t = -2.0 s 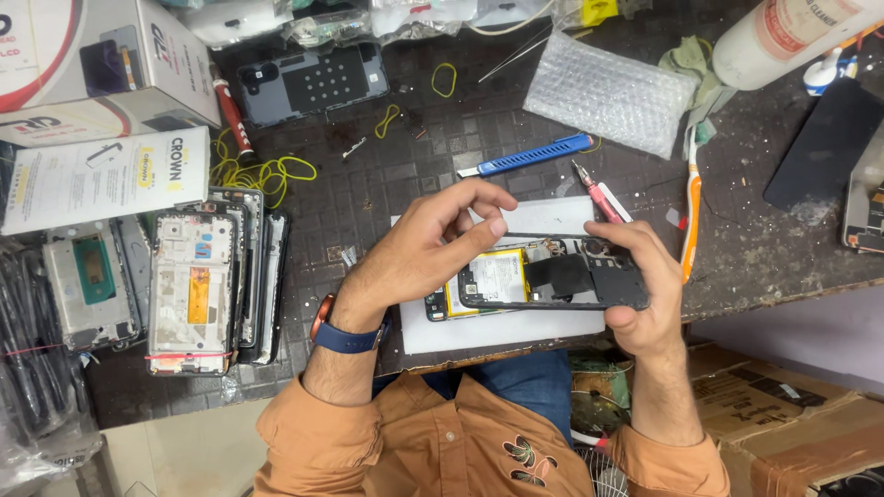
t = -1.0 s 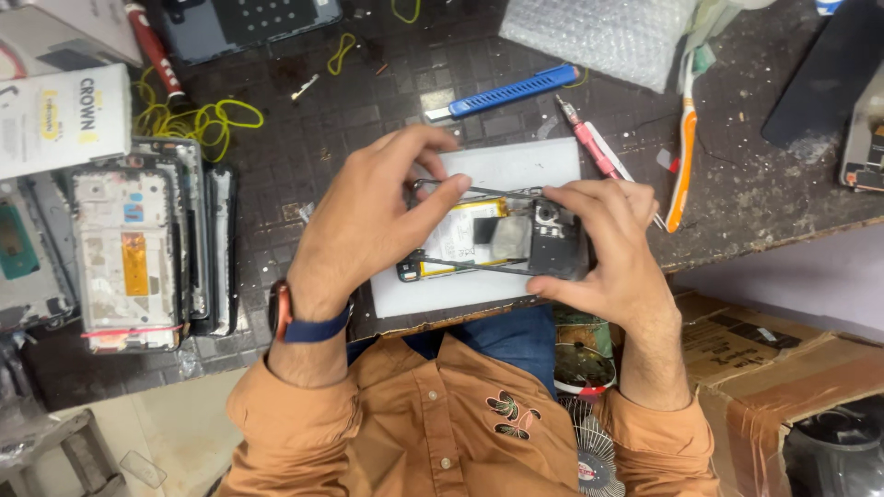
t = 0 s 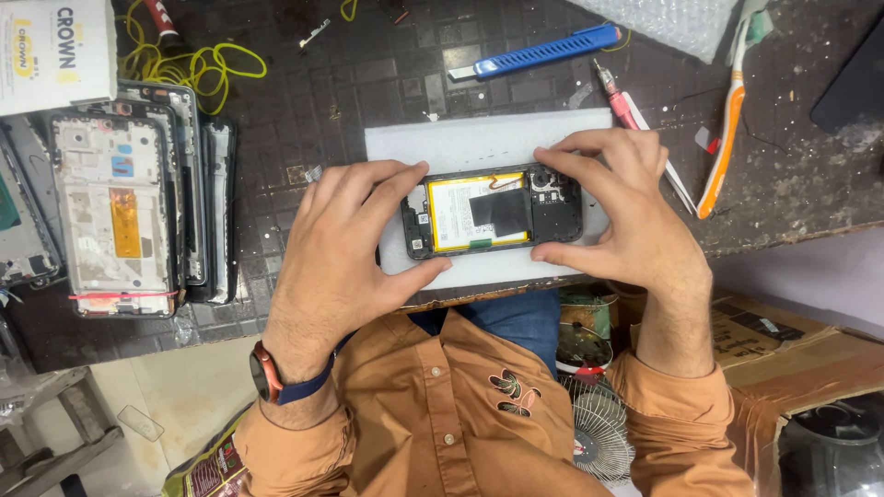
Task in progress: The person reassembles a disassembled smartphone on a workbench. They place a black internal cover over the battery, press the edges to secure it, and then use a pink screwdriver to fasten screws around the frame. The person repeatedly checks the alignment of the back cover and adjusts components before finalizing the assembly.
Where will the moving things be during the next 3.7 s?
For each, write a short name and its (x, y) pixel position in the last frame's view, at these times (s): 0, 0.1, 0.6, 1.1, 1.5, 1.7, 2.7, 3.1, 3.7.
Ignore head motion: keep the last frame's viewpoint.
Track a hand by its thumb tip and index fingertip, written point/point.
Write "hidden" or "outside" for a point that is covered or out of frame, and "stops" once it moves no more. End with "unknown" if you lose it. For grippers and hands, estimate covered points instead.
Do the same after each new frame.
black internal cover frame: (493, 210) (492, 210) (491, 203) (491, 207) (494, 208) (505, 206) (512, 204) (514, 199) (512, 189)
smartphone with exposed battery: (486, 211) (485, 212) (481, 205) (483, 209) (486, 212) (501, 209) (526, 199) (529, 192) (504, 179)
left hand: (443, 270)/(419, 169) (441, 268)/(422, 172) (445, 259)/(428, 174) (446, 257)/(426, 173) (460, 253)/(433, 164) (496, 244)/(475, 155) (503, 232)/(497, 151) (502, 233)/(492, 148) (500, 224)/(484, 139)
right hand: (534, 263)/(543, 158) (535, 264)/(542, 159) (532, 260)/(547, 151) (525, 250)/(551, 149) (515, 250)/(554, 152) (514, 236)/(543, 154) (515, 231)/(534, 156) (538, 214)/(545, 150) (653, 25)/outside

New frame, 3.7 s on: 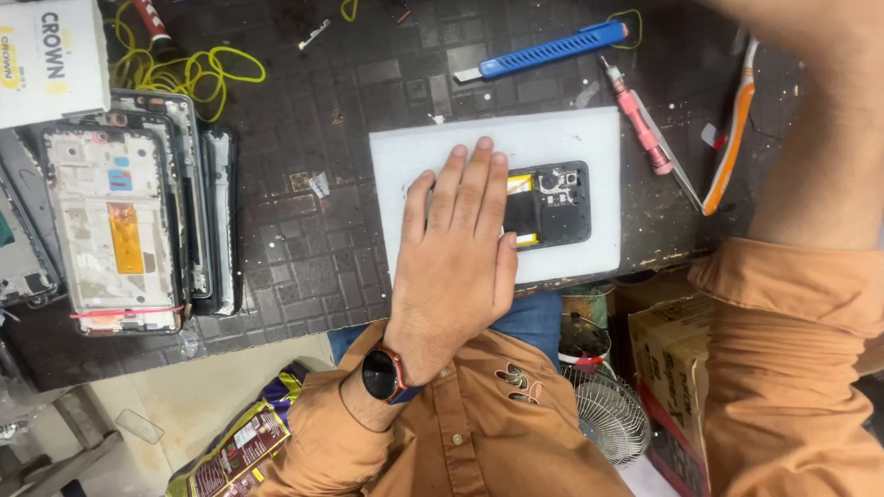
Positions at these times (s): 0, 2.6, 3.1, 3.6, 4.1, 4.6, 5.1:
left hand: (510, 241)/(494, 157) (506, 249)/(489, 167) (510, 249)/(495, 168) (512, 248)/(499, 165) (514, 249)/(505, 164) (526, 251)/(511, 172) (539, 253)/(523, 170)

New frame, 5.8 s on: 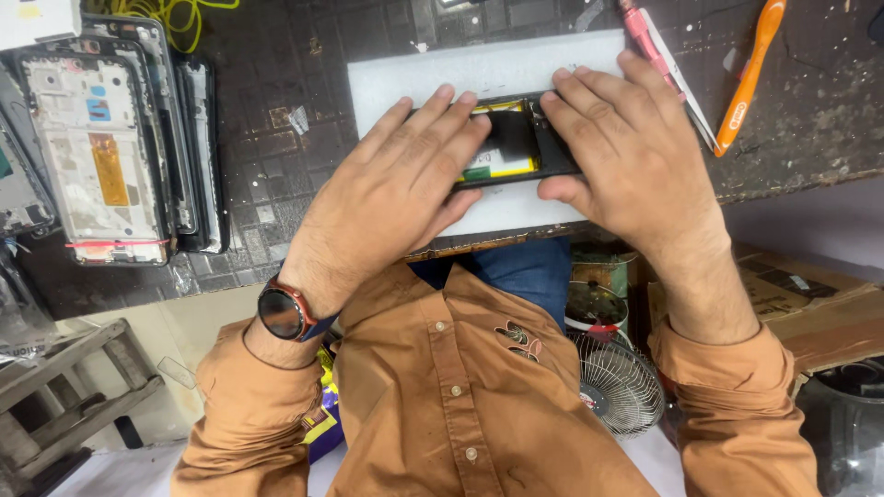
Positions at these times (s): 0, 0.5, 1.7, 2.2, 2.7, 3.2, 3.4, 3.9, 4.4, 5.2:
black internal cover frame: (507, 139) (512, 117) (492, 169) (541, 176) (528, 176) (518, 175) (511, 166) (479, 139) (484, 153) (463, 155)
smartphone with exposed battery: (503, 144) (512, 113) (492, 169) (542, 179) (528, 179) (518, 175) (511, 166) (479, 139) (484, 153) (463, 155)
left hand: (477, 191)/(476, 117) (486, 135)/(490, 101) (467, 217)/(446, 162) (517, 216)/(517, 170) (514, 225)/(529, 210) (491, 188)/(494, 158) (477, 175)/(488, 151) (481, 162)/(497, 153) (453, 169)/(444, 126) (436, 162)/(445, 138)
right hand: (530, 192)/(556, 98) (531, 113)/(537, 89) (543, 138)/(549, 114) (564, 189)/(589, 172) (545, 212)/(562, 213) (583, 169)/(610, 149) (532, 177)/(545, 145) (536, 169)/(522, 157) (579, 151)/(573, 145) (485, 153)/(481, 151)

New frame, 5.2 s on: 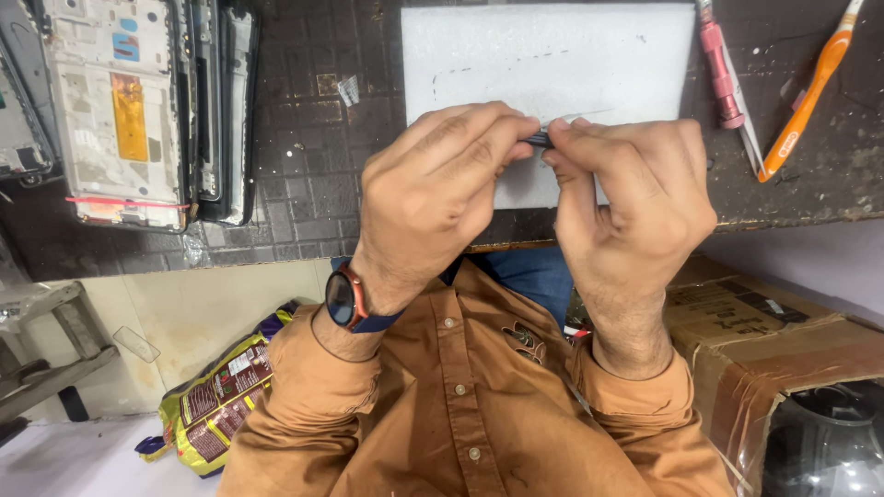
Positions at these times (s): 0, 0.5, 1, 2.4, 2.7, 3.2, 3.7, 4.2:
black internal cover frame: (537, 137) (536, 140) (534, 138) (568, 162) (566, 170) (562, 166) (639, 142) (625, 156)
smartphone with exposed battery: (537, 137) (536, 140) (534, 138) (572, 165) (570, 172) (564, 166) (633, 142) (625, 162)
left hand: (503, 141)/(527, 115) (522, 148)/(520, 104) (518, 153)/(518, 112) (513, 202)/(503, 177) (511, 212)/(508, 200) (511, 218)/(522, 202) (547, 184)/(502, 69) (570, 178)/(580, 131)
right hand: (556, 138)/(560, 135) (547, 145)/(563, 119) (551, 146)/(562, 129) (549, 192)/(565, 194) (539, 201)/(557, 210) (520, 208)/(535, 222) (651, 186)/(690, 194) (648, 181)/(731, 143)

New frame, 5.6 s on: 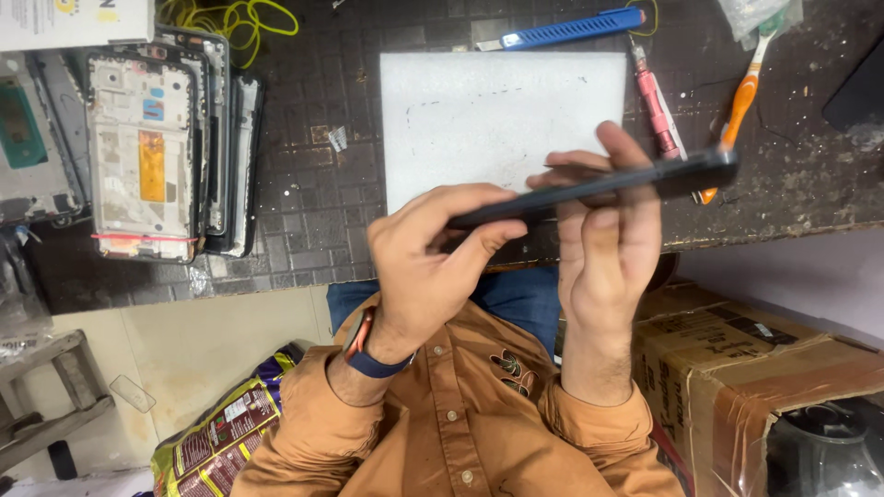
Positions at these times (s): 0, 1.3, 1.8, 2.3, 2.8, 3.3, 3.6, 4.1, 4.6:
smartphone with exposed battery: (594, 191) (601, 190) (595, 188) (575, 194) (516, 241) (510, 236) (506, 238) (504, 241) (473, 214)
left hand: (513, 219)/(499, 188) (519, 234)/(543, 214) (515, 234)/(541, 218) (515, 245)/(458, 153) (521, 230)/(491, 122) (531, 242)/(493, 126) (529, 238)/(492, 126) (515, 235)/(477, 125) (483, 187)/(429, 138)
right hand: (613, 217)/(611, 144) (632, 235)/(580, 148) (622, 234)/(624, 138) (614, 237)/(578, 142) (547, 255)/(517, 197) (542, 251)/(526, 223) (532, 254)/(520, 229) (524, 257)/(501, 214) (506, 253)/(535, 215)

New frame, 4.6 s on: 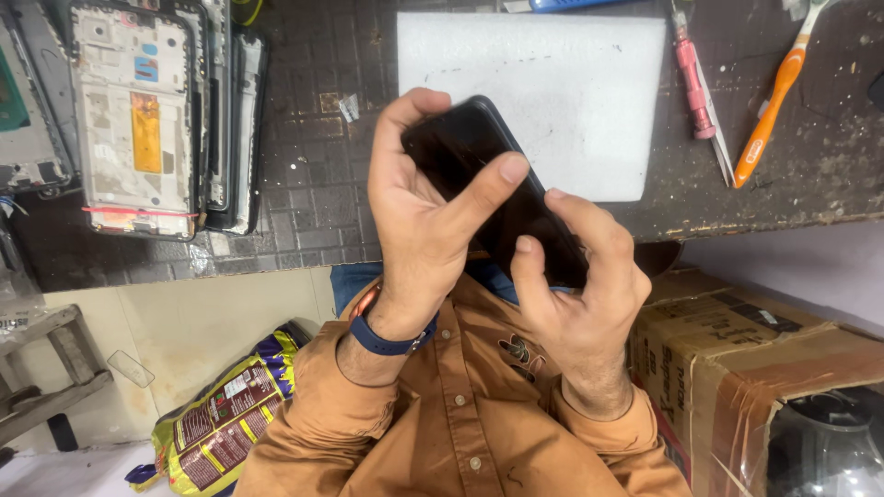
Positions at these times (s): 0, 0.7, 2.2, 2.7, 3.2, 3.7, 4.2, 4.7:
black internal cover frame: hidden hidden (560, 106) (550, 116) (545, 118) (535, 143) stops
smartphone with exposed battery: (497, 193) (526, 179) (560, 106) (550, 116) (545, 118) (535, 143) stops
left hand: (510, 164)/(452, 108) (464, 151)/(514, 102) (391, 116)/(449, 99) (433, 106)/(437, 101) (446, 116)/(440, 98) (458, 125)/(458, 107) (414, 117)/(439, 103) (465, 131)/(457, 102)
right hand: (529, 236)/(566, 196) (555, 218)/(605, 189) (583, 156)/(619, 127) (520, 189)/(634, 94) (537, 181)/(618, 94) (530, 208)/(599, 111) (607, 180)/(650, 103) (626, 174)/(652, 109)

